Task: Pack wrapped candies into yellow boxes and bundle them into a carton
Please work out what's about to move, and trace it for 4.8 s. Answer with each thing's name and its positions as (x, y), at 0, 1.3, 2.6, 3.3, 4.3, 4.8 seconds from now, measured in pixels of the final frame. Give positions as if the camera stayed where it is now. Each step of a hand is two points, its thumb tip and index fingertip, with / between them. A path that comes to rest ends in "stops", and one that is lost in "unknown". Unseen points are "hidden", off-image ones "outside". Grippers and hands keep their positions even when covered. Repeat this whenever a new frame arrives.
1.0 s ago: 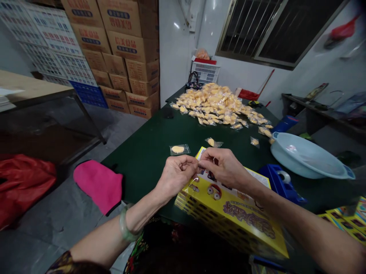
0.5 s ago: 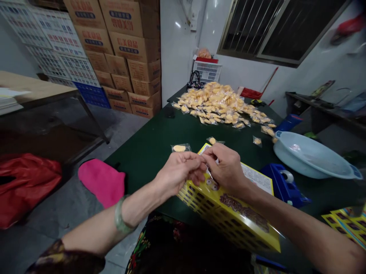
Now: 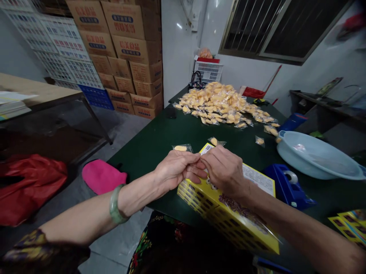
left hand: (199, 157)/(203, 165) (203, 167)/(207, 173) (202, 166)/(207, 174) (204, 165)/(208, 171) (201, 161)/(203, 165) (201, 160)/(204, 163)
right hand: (205, 159)/(205, 168) (206, 162)/(206, 168) (207, 163)/(207, 169) (207, 163)/(206, 169) (276, 133)/(272, 134) unknown

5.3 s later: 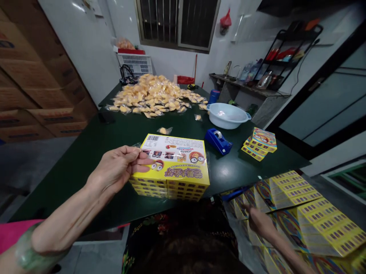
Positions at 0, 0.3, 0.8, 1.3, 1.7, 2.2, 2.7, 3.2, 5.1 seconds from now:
plastic-wrapped bundle of yellow boxes: (172, 166) (172, 166) (172, 166) (172, 166) (172, 166) (172, 166) (172, 166) (171, 166) (184, 159)
left hand: (139, 154)/(142, 154) (139, 154)/(142, 153) (139, 154)/(141, 154) (122, 145)/(125, 147) (144, 153)/(142, 144) (141, 149)/(139, 151) (142, 146)/(137, 150) (141, 145)/(140, 148) (158, 147)/(162, 158)
right hand: (243, 198)/(243, 204) (226, 162)/(217, 169) (201, 159)/(203, 165) (203, 156)/(203, 160) (203, 155)/(203, 159) (202, 156)/(202, 160) (203, 156)/(202, 160) (202, 155)/(202, 161) (209, 137)/(202, 146)

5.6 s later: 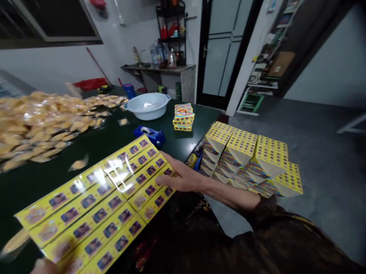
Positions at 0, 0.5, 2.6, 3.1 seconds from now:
plastic-wrapped bundle of yellow boxes: (97, 205) (260, 181) (307, 165) (308, 166)
right hand: (155, 182)/(148, 159) (298, 184)/(286, 159) (311, 155)/(317, 157) (246, 135)/(250, 129)

